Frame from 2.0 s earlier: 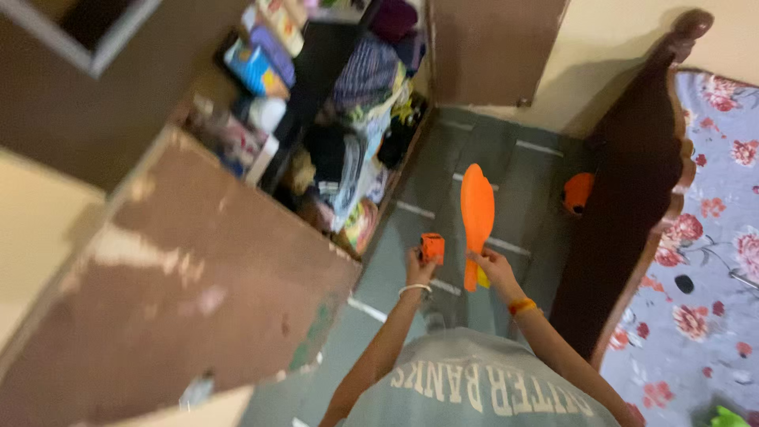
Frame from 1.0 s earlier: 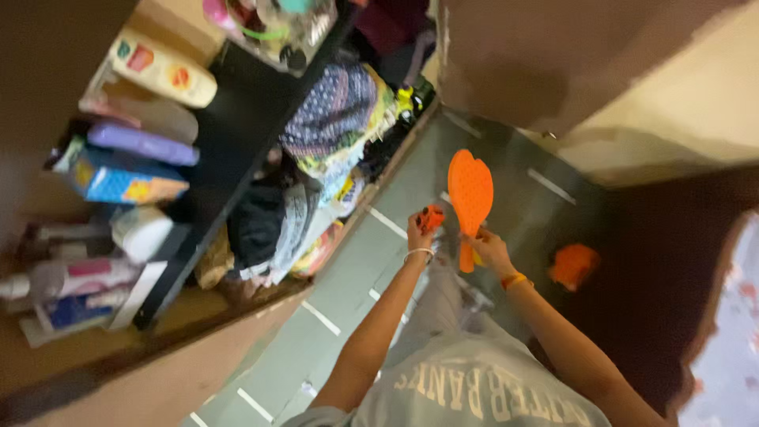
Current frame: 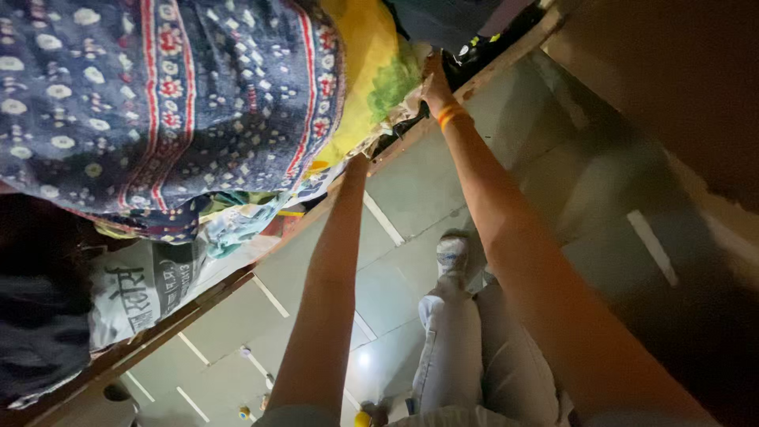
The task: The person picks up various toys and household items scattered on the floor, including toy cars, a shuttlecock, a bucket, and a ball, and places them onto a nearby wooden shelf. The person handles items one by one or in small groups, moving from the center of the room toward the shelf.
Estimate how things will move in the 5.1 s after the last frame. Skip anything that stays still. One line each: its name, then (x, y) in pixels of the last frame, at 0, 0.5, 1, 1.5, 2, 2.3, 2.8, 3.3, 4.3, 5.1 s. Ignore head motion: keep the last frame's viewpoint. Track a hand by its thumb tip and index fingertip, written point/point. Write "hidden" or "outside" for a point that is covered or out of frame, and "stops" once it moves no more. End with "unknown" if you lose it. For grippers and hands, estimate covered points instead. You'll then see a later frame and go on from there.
orange plastic paddles: (475, 105) (453, 56) stops
small yellow toy cup: (475, 219) (475, 119) (475, 119) (530, 73) (526, 79) (496, 78) hidden hidden hidden hidden
orange and black football: (632, 371) (632, 371) (632, 371) (632, 371) (632, 371) (632, 371) (632, 371) (632, 371) (618, 153) (520, 158)
left hand: (380, 129)/(373, 113) (407, 143)/(409, 119) (469, 162)/(472, 150) (468, 126)/(468, 103) (469, 109)/(473, 79) (468, 121)/(468, 83) (477, 138)/(468, 86) (450, 149)/(443, 111) (603, 155)/(584, 140) (487, 217)/(477, 183)
right hand: (404, 73)/(423, 27) (447, 99)/(448, 85) (519, 148)/(525, 138) (498, 106)/(512, 83) (516, 104)/(518, 82) (485, 90)/(493, 68) (540, 135)/(527, 123) (698, 259)/(718, 244) (665, 202)/(691, 189) (581, 261)/(608, 191)

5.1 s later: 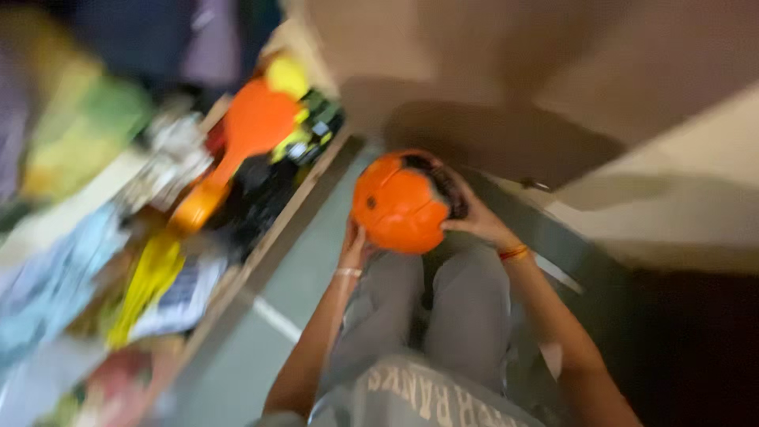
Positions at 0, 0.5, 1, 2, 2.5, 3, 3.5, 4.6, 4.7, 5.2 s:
orange and black football: (407, 202) (338, 186) hidden hidden hidden hidden hidden hidden hidden hidden
left hand: (363, 224)/(356, 206) (313, 218)/(276, 194) (313, 85)/(300, 91) (330, 114)/(287, 87) (306, 256)/(262, 243) (222, 312)/(199, 316) (177, 376)/(140, 388) unknown
right hand: (443, 231)/(445, 170) (359, 215)/(370, 152) (318, 83)/(322, 68) (368, 151)/(362, 108) (309, 244)/(289, 214) (229, 306)/(204, 305) (138, 412)/(120, 422) unknown

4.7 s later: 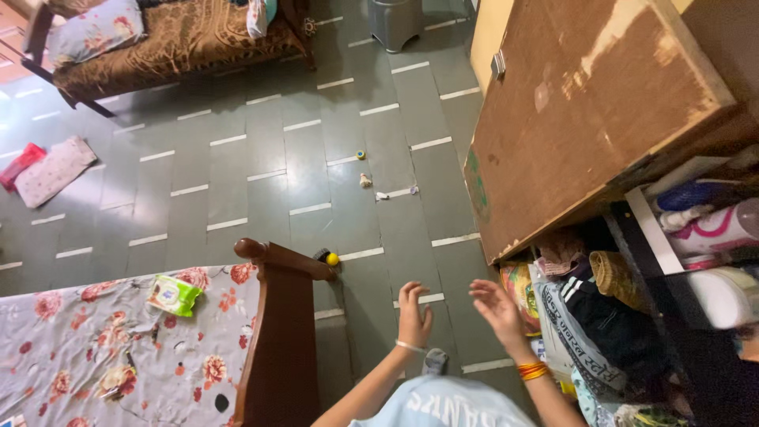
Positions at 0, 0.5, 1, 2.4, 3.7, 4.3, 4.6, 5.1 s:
white shuttlecock with red band: (365, 181) (365, 181) (365, 181) (365, 181) (360, 175) (337, 128) (347, 132) (419, 220)
small white toy car: (382, 197) (382, 197) (382, 197) (382, 197) (382, 182) (375, 135) (378, 145) (424, 262)
left hand: (427, 306)/(426, 292) (447, 273)/(442, 257) (380, 284)/(370, 274) (351, 136)/(347, 130) (368, 177)/(363, 171) (337, 126)/(332, 114) (341, 131)/(344, 117) (409, 222)/(422, 214)
right hand: (477, 303)/(477, 284) (489, 258)/(485, 238) (404, 261)/(393, 247) (378, 111)/(374, 103) (378, 179)/(380, 171) (367, 121)/(370, 116) (370, 131)/(381, 126) (421, 257)/(435, 255)

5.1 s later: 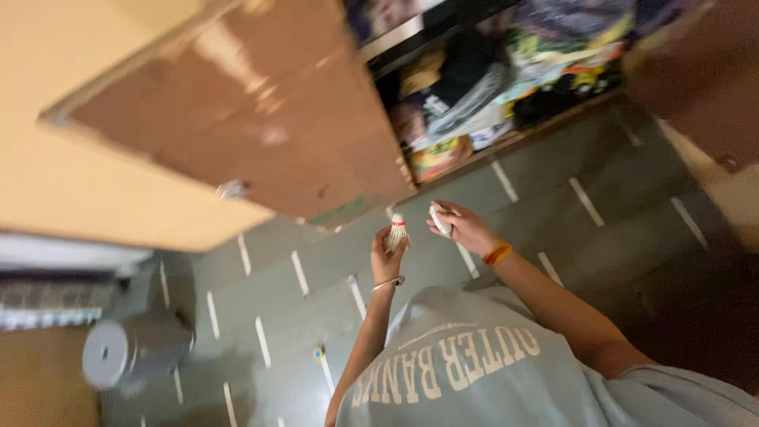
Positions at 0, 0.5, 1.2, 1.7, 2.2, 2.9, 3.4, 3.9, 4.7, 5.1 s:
white shuttlecock with red band: (397, 232) (538, 164) (594, 112) hidden hidden hidden hidden hidden hidden hidden
small white toy car: (440, 218) (586, 171) (645, 134) hidden hidden hidden hidden hidden hidden hidden
left hand: (404, 238)/(393, 227) (533, 178)/(524, 166) (589, 124)/(582, 114) (583, 95)/(571, 93) (554, 93)/(542, 97) (586, 94)/(576, 88) (518, 226)/(505, 225) (450, 334)/(440, 336) (309, 365)/(304, 367) (262, 375)/(257, 375)
right hand: (440, 214)/(433, 205) (594, 163)/(580, 160) (657, 123)/(648, 124) (610, 96)/(607, 98) (573, 91)/(573, 90) (653, 78)/(634, 78) (567, 135)/(548, 142) (439, 251)/(428, 259) (290, 270)/(284, 273) (255, 301)/(251, 299)

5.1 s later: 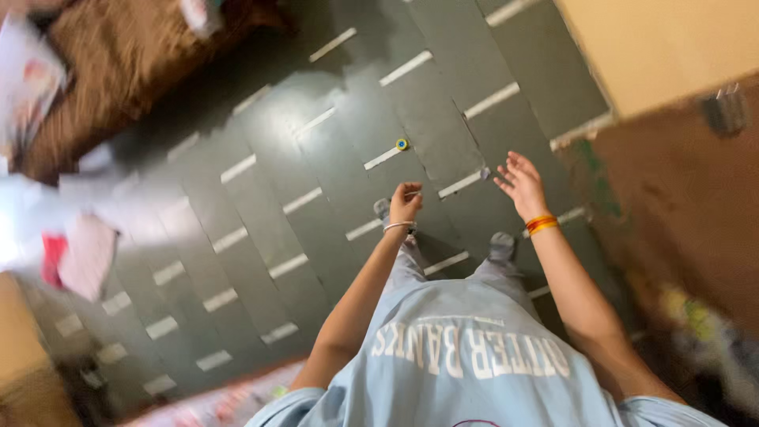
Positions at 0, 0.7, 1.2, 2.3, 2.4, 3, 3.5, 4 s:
round yellow and blue toy: (402, 145) (402, 145) (403, 160) (497, 213) (512, 220) (464, 357) outside outside
small translucent purple cap: (485, 173) (485, 173) (461, 179) (517, 268) (525, 274) (437, 390) outside hidden
left hand: (421, 197)/(419, 188) (398, 156)/(399, 135) (406, 160)/(409, 154) (490, 224)/(510, 221) (499, 230)/(520, 227) (450, 353)/(467, 371) outside outside
right hand: (512, 170)/(511, 158) (462, 178)/(478, 167) (457, 179)/(465, 171) (511, 273)/(534, 272) (520, 277)/(540, 278) (430, 395)/(444, 405) outside outside

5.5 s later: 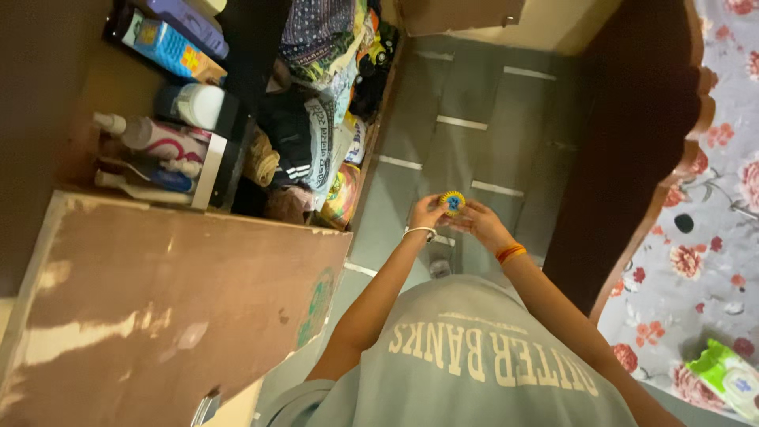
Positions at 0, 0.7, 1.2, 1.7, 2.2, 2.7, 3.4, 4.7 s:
round yellow and blue toy: (452, 203) (429, 107) hidden hidden hidden hidden hidden hidden
left hand: (448, 201)/(445, 193) (424, 104)/(420, 107) (377, 77)/(375, 80) (454, 59)/(451, 53) (576, 116)/(586, 111) (586, 281)/(605, 288) (522, 360)/(522, 374) (526, 329)/(537, 327)
right hand: (464, 203)/(455, 201) (428, 108)/(424, 107) (387, 88)/(380, 81) (477, 50)/(471, 50) (594, 149)/(598, 142) (600, 338)/(611, 331) outside (490, 330)/(502, 325)

